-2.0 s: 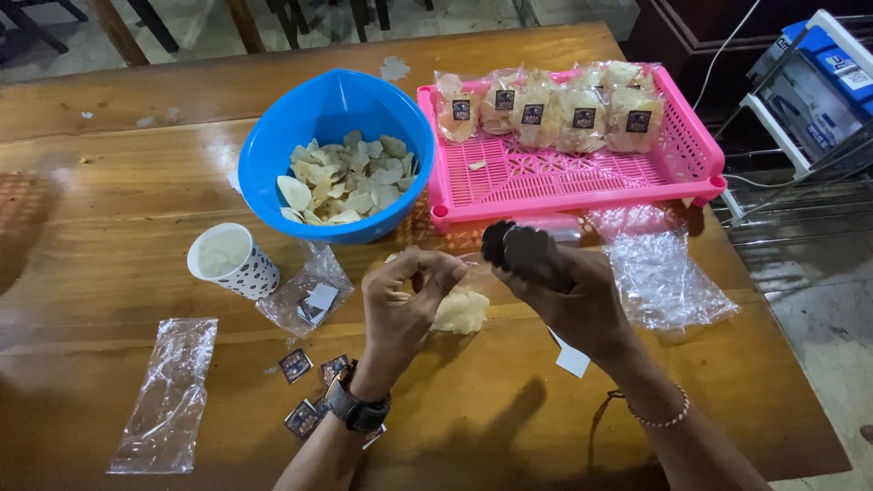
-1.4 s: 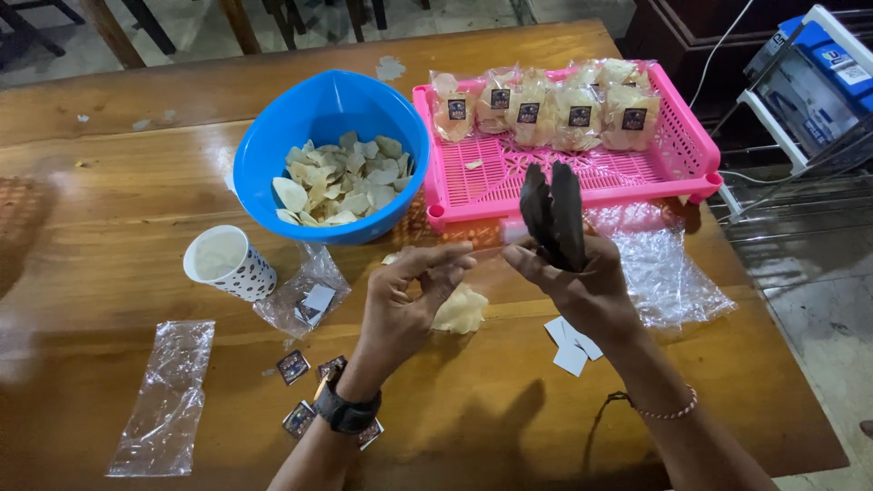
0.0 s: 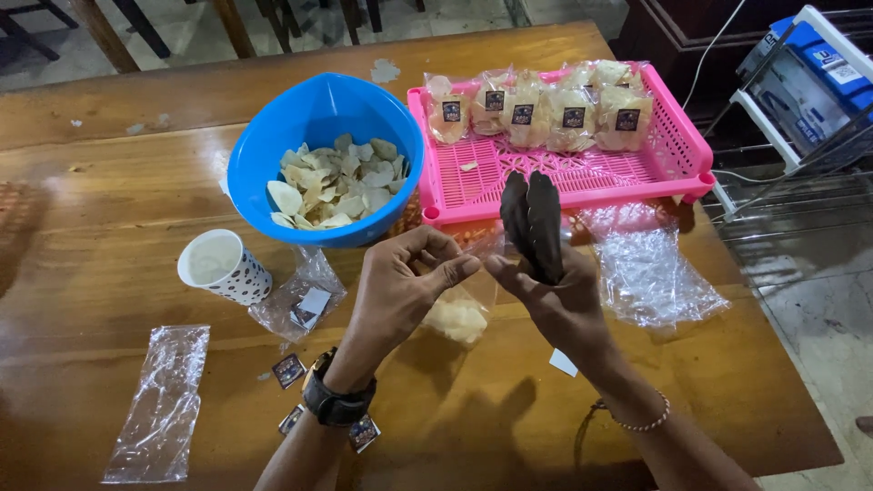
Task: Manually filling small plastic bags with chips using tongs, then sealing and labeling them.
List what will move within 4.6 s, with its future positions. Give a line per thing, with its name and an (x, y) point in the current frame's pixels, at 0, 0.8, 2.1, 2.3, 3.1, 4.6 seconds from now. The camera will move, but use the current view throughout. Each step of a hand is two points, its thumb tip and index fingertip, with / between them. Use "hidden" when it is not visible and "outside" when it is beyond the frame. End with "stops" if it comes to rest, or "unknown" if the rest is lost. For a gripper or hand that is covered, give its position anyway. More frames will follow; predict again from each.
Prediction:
metal tongs: (536, 239) (546, 237) (547, 266) (551, 268) (532, 308) (535, 257)
clear plastic bag partly filled with chips: (462, 297) (471, 288) (471, 296) (472, 297) (459, 297) (456, 314)
left hand: (481, 260)/(466, 261) (456, 259)/(453, 263) (468, 255)/(468, 269) (464, 253)/(464, 260) (450, 247)/(452, 255) (477, 274)/(473, 235)
right hand: (489, 253)/(512, 274) (495, 254)/(496, 258) (493, 275)/(497, 294) (492, 268)/(489, 291) (479, 288)/(482, 263) (503, 278)/(540, 299)

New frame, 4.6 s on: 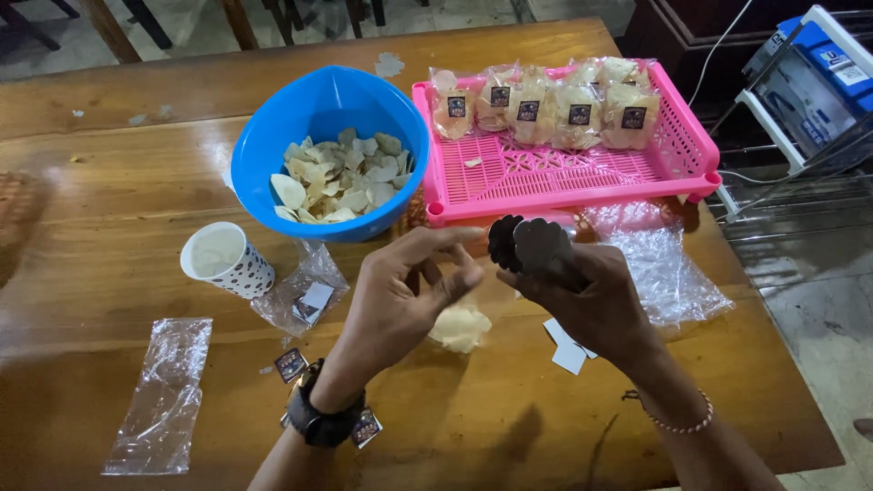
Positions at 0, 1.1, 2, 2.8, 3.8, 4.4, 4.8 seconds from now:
metal tongs: (542, 255) (589, 267) (558, 280) (527, 285) (502, 245) (595, 197) (520, 257)
clear plastic bag partly filled with chips: (462, 311) (476, 312) (500, 323) (501, 249) (468, 284) (460, 245) (402, 221)
left hand: (484, 271)/(481, 231) (481, 256)/(459, 291) (513, 309)/(498, 291) (493, 304)/(487, 181) (493, 286)/(487, 246) (466, 293)/(456, 251) (435, 267)/(424, 216)
right hand: (509, 275)/(546, 297) (533, 304)/(540, 292) (541, 303)/(553, 306) (540, 273)/(534, 265) (538, 223)/(547, 241) (561, 195)/(555, 208) (483, 267)/(492, 291)

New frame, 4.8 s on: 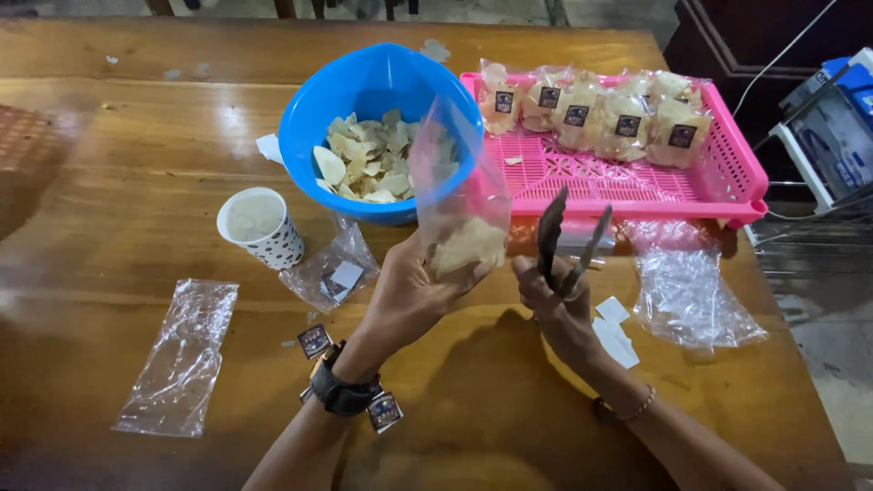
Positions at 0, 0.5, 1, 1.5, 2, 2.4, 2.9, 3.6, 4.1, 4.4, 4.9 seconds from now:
metal tongs: (563, 262) (585, 121) (459, 129) (447, 121) (436, 137) (436, 132) (446, 103) (495, 79) (617, 106) (666, 124) (645, 184)
clear plastic bag partly filled with chips: (461, 211) (528, 260) (535, 266) (538, 267) (531, 266) (522, 265) (499, 247) (481, 242) (471, 245) (477, 245) (488, 253)
small bunch of pale chips: hidden hidden hidden hidden hidden hidden hidden (408, 96) (501, 141) (545, 166) (536, 223)
left hand: (490, 262)/(484, 209) (510, 307)/(506, 273) (502, 302)/(510, 274) (504, 305)/(506, 276) (498, 300)/(498, 273) (495, 297)/(499, 275) (494, 275)/(505, 257) (482, 278)/(480, 249) (469, 273)/(467, 242) (462, 275)/(464, 241) (462, 282)/(475, 239)
right hand: (524, 268)/(529, 293) (615, 160)/(598, 179) (456, 141)/(495, 140) (445, 137)/(492, 126) (438, 143)/(474, 138) (437, 148)/(433, 124) (444, 122)/(485, 109) (502, 89)/(511, 81) (650, 123)/(660, 103) (735, 133)/(672, 131) (667, 199)/(677, 173)

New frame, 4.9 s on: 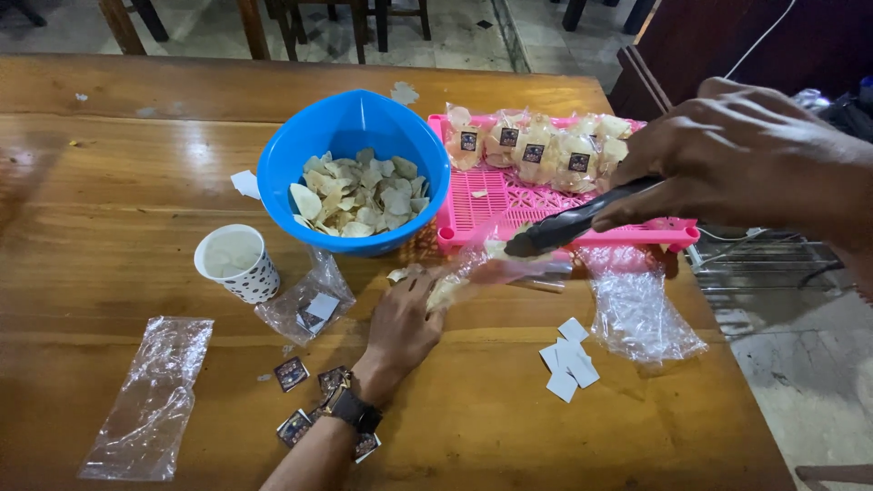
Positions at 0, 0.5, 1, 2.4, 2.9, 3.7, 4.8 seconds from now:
metal tongs: (593, 214) (544, 237) (543, 213) (417, 161) (407, 165) (409, 171) (493, 160)
clear plastic bag partly filled with chips: (461, 277) (477, 290) (475, 288) (494, 291) (495, 291) (490, 287) (448, 265)
left hand: (437, 305)/(449, 264) (466, 323)/(474, 286) (469, 324)/(465, 316) (462, 326)/(446, 323) (465, 326)/(462, 317) (462, 322)/(455, 306) (449, 300)/(444, 295)
right hand: (611, 227)/(620, 205) (583, 250)/(542, 220) (547, 238)/(573, 214) (406, 176)/(416, 142) (405, 185)/(416, 151) (403, 187)/(419, 159) (512, 174)/(510, 172)

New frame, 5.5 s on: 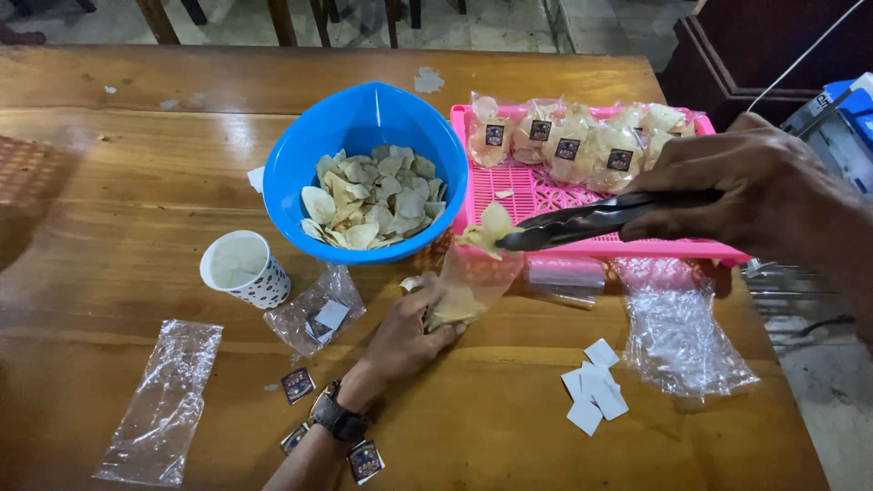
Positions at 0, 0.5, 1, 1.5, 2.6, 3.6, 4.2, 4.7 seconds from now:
metal tongs: (604, 218) (566, 241) (562, 197) (432, 176) (407, 181) (559, 178) (561, 245) (550, 229)
clear plastic bag partly filled with chips: (469, 286) (465, 299) (465, 292) (472, 297) (492, 302) (457, 285) (468, 302) (464, 297)
left hand: (467, 327)/(463, 299) (465, 330)/(474, 297) (466, 325)/(466, 315) (460, 332)/(466, 306) (462, 333)/(466, 310) (463, 321)/(463, 294) (469, 331)/(475, 313) (473, 334)/(484, 309)
right hand: (644, 240)/(623, 195) (594, 260)/(594, 230) (586, 225)/(584, 166) (426, 198)/(433, 153) (398, 195)/(416, 167) (586, 198)/(578, 168) (610, 262)/(580, 242) (576, 253)/(569, 195)

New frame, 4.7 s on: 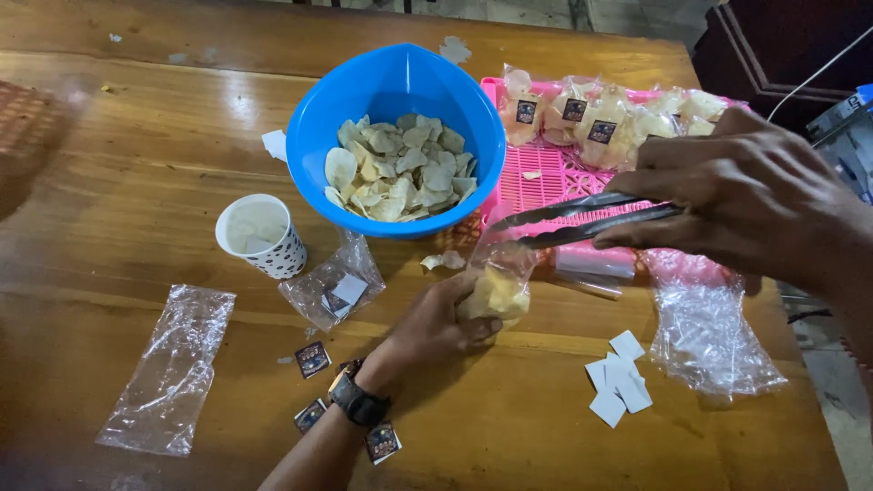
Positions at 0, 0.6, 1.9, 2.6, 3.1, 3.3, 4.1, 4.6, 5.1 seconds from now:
metal tongs: (596, 217) (528, 146) (467, 139) (611, 166) (614, 239) (597, 251) (525, 241) (516, 241) (520, 256)
left hand: (507, 322)/(519, 297) (500, 327)/(508, 313) (487, 324)/(499, 305) (489, 308)/(496, 290) (495, 321)/(489, 301) (503, 326)/(487, 314) (508, 314)/(503, 296) (539, 322)/(495, 323) (516, 330)/(496, 306)
right hand: (625, 243)/(620, 181) (540, 170)/(541, 117) (457, 132)/(466, 107) (641, 192)/(635, 162) (626, 273)/(619, 215) (643, 287)/(601, 239) (554, 284)/(540, 256) (546, 279)/(544, 266) (557, 285)/(550, 272)

